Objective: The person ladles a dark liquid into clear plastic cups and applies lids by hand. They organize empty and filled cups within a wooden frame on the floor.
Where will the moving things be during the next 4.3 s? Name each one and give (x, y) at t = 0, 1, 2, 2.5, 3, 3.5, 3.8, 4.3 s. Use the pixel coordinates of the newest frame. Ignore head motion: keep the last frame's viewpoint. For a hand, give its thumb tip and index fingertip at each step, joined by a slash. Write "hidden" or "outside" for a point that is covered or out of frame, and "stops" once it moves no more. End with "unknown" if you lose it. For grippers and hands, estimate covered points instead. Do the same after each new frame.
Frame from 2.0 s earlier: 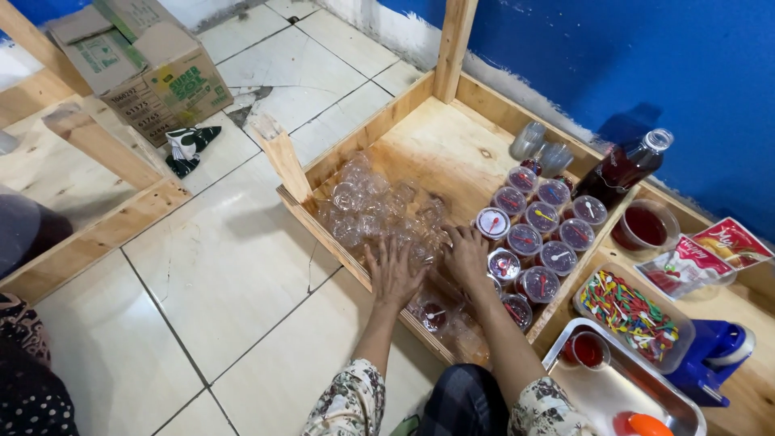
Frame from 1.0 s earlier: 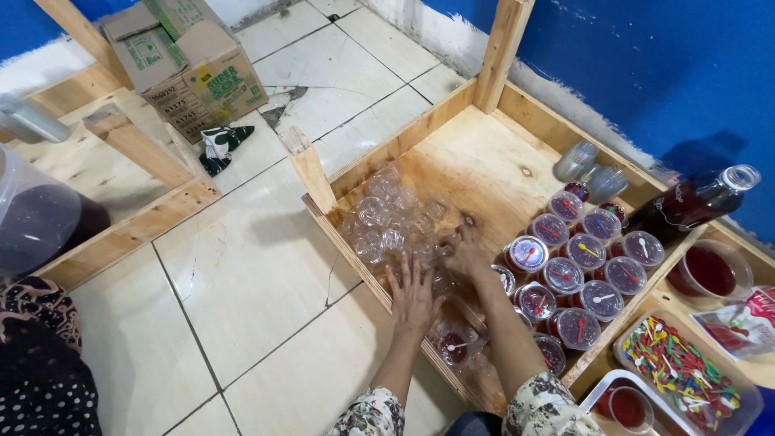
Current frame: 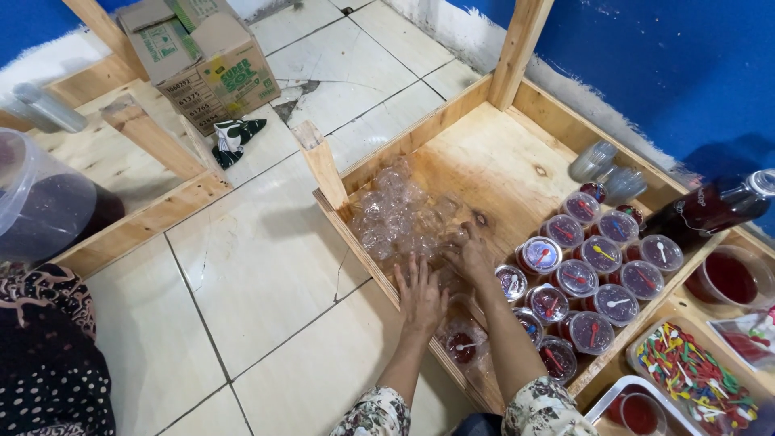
bunch of empty clear plastic cups: (446, 269) (438, 264) (472, 285) (604, 393) outside outside outside outside
left hand: (447, 292)/(438, 274) (443, 297)/(438, 269) (459, 298)/(462, 291) (551, 380)/(569, 372) outside outside outside outside
right hand: (440, 253)/(444, 244) (437, 252)/(443, 246) (469, 275)/(473, 269) (600, 362)/(600, 354) outside outside outside outside

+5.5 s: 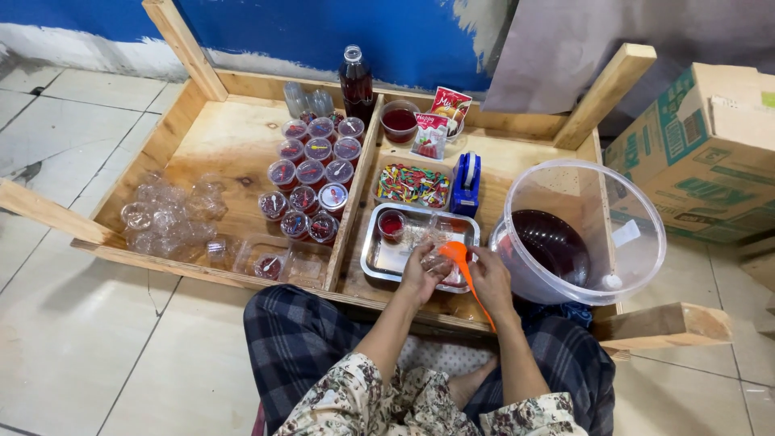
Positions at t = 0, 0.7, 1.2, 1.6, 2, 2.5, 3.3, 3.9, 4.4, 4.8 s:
orange plastic ladle: (465, 270) (477, 259) (549, 256) (529, 234) (550, 254) (533, 229) (526, 236) (520, 254) (555, 236) (527, 260)
clear plastic cup with hinged lid: (434, 258) (427, 248) (439, 251) (435, 254) (440, 256) (438, 258) (439, 260) (450, 265) stops
left hand: (430, 242)/(435, 244) (418, 234)/(427, 238) (429, 235)/(435, 247) (425, 236)/(432, 248) (430, 238)/(439, 247) (429, 238)/(436, 246) (429, 243)/(435, 251) (442, 247)/(448, 254) (438, 248)/(445, 255) (444, 253)/(451, 261)
right hand: (469, 262)/(469, 246) (496, 306)/(500, 289) (573, 262)/(574, 266) (551, 234)/(546, 232) (565, 242)/(563, 245) (554, 232)/(549, 231) (548, 237)/(541, 235) (537, 252)/(528, 250) (579, 235)/(573, 240) (534, 255)/(534, 258)

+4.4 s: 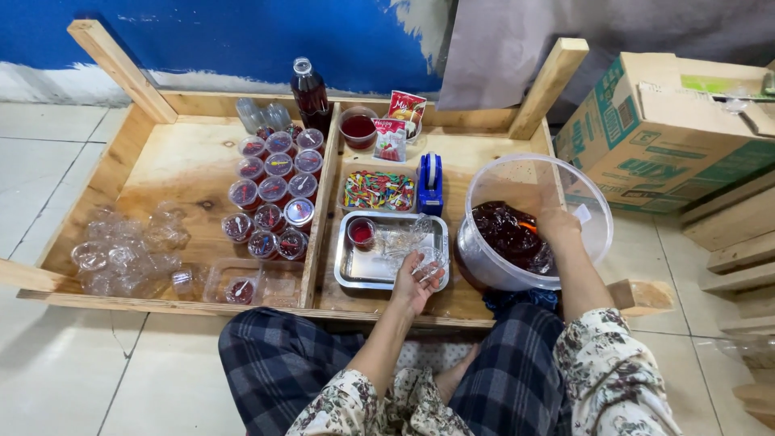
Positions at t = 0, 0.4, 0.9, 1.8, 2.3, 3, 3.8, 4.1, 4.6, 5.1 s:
orange plastic ladle: (526, 225) (502, 253) (511, 233) (505, 233) (526, 224) (501, 226) (510, 233) (503, 219) (500, 240) (510, 220)
right hand: (547, 223)/(542, 227) (508, 247)/(508, 250) (520, 234)/(523, 231) (518, 230)/(513, 229) (543, 218)/(542, 222) (518, 223)/(515, 223) (528, 230)/(522, 228) (522, 224)/(518, 220) (508, 241)/(506, 239) (525, 221)/(517, 212)

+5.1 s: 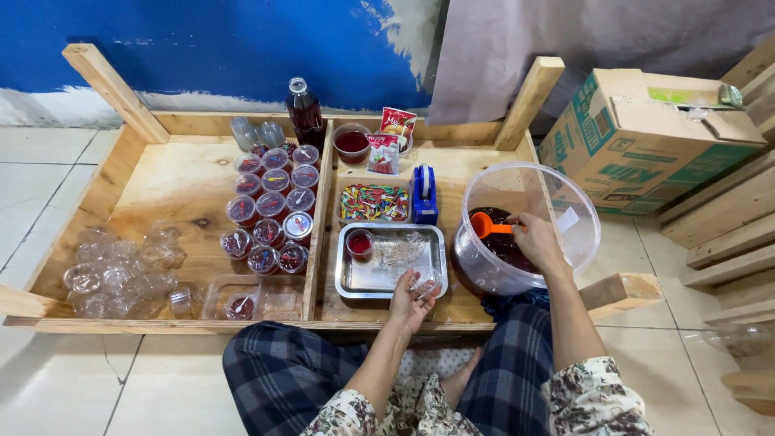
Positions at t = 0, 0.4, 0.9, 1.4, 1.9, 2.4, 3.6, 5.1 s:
orange plastic ladle: (499, 228) (511, 233) (532, 233) (466, 271) (437, 285) (525, 235) (522, 236) (420, 242)
clear plastic cup with hinged lid: (423, 288) (425, 288) (436, 267) (426, 272) (413, 269) (416, 267) (419, 266) (394, 248)
left hand: (411, 270)/(419, 275) (414, 269)/(422, 273) (424, 254)/(435, 258) (414, 253)/(423, 260) (398, 254)/(411, 260) (400, 254)/(413, 259) (407, 253)/(419, 258) (380, 238)/(390, 245)
right hand: (513, 228)/(504, 220) (551, 232)/(545, 218) (597, 236)/(592, 216) (517, 278)/(507, 257) (479, 318)/(466, 299) (567, 270)/(560, 259) (582, 233)/(570, 225) (466, 274)/(456, 262)

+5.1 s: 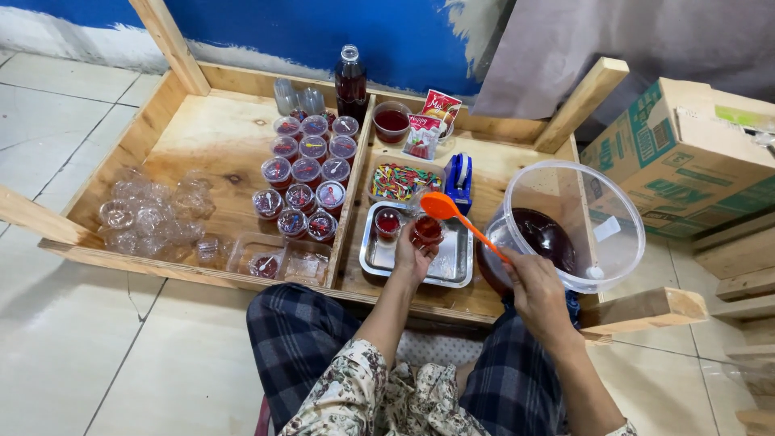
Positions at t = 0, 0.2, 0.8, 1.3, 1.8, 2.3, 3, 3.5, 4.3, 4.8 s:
orange plastic ladle: (467, 224) (480, 218) (453, 254) (458, 262) stops
clear plastic cup with hinged lid: (426, 231) (423, 233) (430, 231) (458, 230) (505, 208) (512, 205) (492, 215) (443, 256) (430, 261) (433, 261)
left hand: (415, 219)/(421, 228) (410, 221)/(416, 230) (418, 221)/(425, 229) (446, 214)/(456, 222) (503, 185)/(502, 199) (513, 180)/(503, 195) (488, 193)/(489, 206) (434, 238)/(440, 240) (429, 256)/(421, 240) (429, 248)/(425, 239)
right hand: (506, 263)/(498, 250) (509, 254)/(504, 241) (447, 304)/(453, 286) (473, 246)/(468, 241) (468, 255)/(462, 259) (466, 254)/(462, 256) (475, 249)/(467, 245) (474, 228)/(469, 215) (429, 255)/(430, 242) (433, 250)/(433, 242)

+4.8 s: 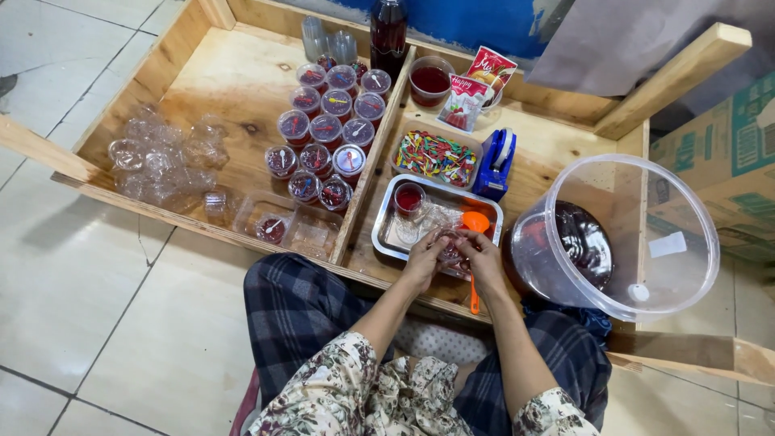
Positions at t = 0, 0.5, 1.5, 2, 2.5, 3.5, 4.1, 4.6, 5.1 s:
clear plastic cup with hinged lid: (453, 251) (457, 252) (464, 251) (466, 252) (468, 257) (464, 254) (424, 233) (404, 210) (392, 205)
left hand: (450, 235)/(447, 224) (456, 234)/(456, 223) (455, 235)/(456, 226) (464, 238)/(457, 221) (480, 250)/(482, 230) (476, 246)/(473, 227) (425, 228)/(422, 213) (400, 208)/(397, 197) (391, 205)/(385, 195)
right hand: (454, 240)/(456, 230) (459, 237)/(462, 231) (457, 242)/(468, 234) (470, 233)/(477, 231) (468, 235)/(475, 232) (463, 235)/(469, 235) (436, 241)/(427, 225) (449, 198)/(448, 187) (445, 190)/(440, 187)

